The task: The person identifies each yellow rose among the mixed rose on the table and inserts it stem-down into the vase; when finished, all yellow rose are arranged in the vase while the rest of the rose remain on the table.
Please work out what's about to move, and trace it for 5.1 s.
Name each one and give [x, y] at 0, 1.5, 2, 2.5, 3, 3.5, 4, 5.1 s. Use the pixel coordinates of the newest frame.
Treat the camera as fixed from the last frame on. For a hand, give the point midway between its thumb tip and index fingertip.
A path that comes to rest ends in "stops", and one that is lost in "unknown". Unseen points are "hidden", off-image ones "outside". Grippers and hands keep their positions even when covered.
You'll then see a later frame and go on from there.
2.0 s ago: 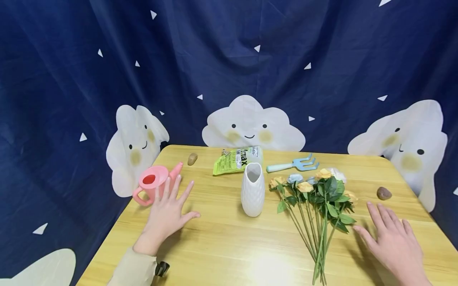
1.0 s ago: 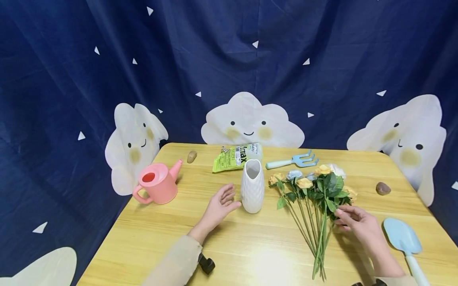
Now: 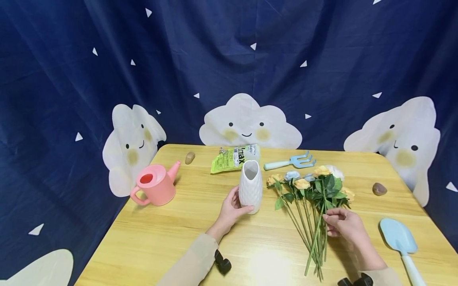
yellow rose: [323, 200] [290, 137] [270, 109] [252, 127] [248, 133] [242, 135] [248, 167] [248, 167]
right hand: [325, 217] [286, 152] [266, 125] [253, 145] [249, 156] [250, 163] [262, 167] [330, 199]

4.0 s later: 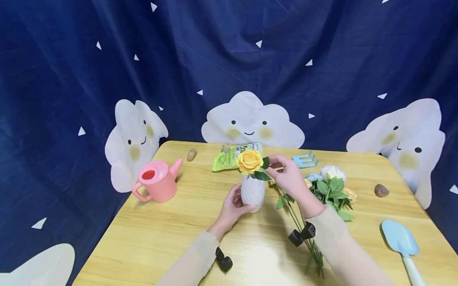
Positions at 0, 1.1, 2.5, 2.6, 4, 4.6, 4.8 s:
yellow rose: [341, 211] [341, 211] [346, 219] [348, 219] [315, 114] [290, 90] [274, 100]
right hand: [265, 166] [333, 199] [340, 225] [343, 224] [307, 123] [282, 102] [268, 114]

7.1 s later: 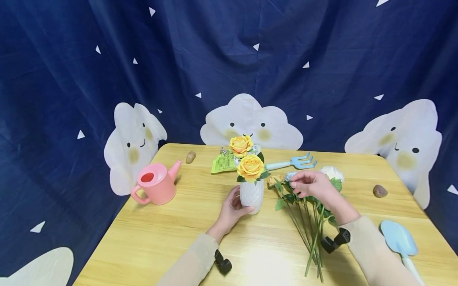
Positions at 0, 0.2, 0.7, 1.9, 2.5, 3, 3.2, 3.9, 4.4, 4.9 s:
yellow rose: [285, 203] [285, 203] [285, 203] [281, 203] [289, 191] [291, 162] [294, 146] [300, 102] [279, 107] [266, 126]
right hand: [291, 183] [294, 193] [293, 208] [285, 212] [292, 199] [292, 177] [293, 159] [291, 118] [272, 127] [262, 146]

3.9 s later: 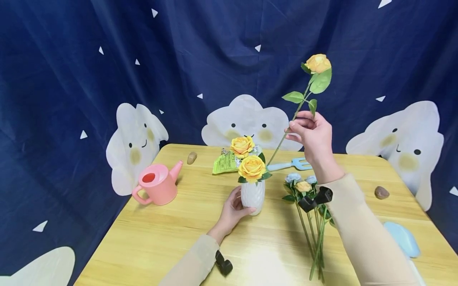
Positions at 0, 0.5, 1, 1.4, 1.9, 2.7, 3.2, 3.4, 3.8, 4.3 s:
yellow rose: [301, 103] [280, 108] [267, 127] [265, 133] [260, 135] [260, 141] stops
right hand: [292, 119] [273, 128] [264, 147] [263, 155] [266, 163] [295, 185] [309, 197] [309, 200] [308, 205] [308, 210]

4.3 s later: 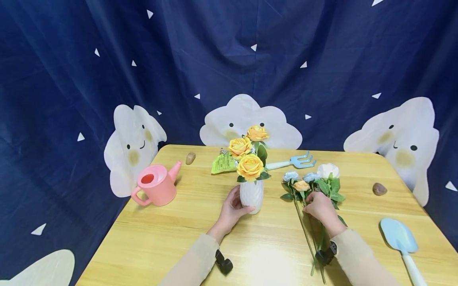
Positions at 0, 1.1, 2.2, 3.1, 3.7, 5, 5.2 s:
yellow rose: [306, 205] [312, 191] [335, 145] [331, 122] [312, 120] [283, 147] [280, 151]
right hand: [306, 208] [312, 185] [337, 143] [331, 120] [311, 120] [275, 156] [271, 161]

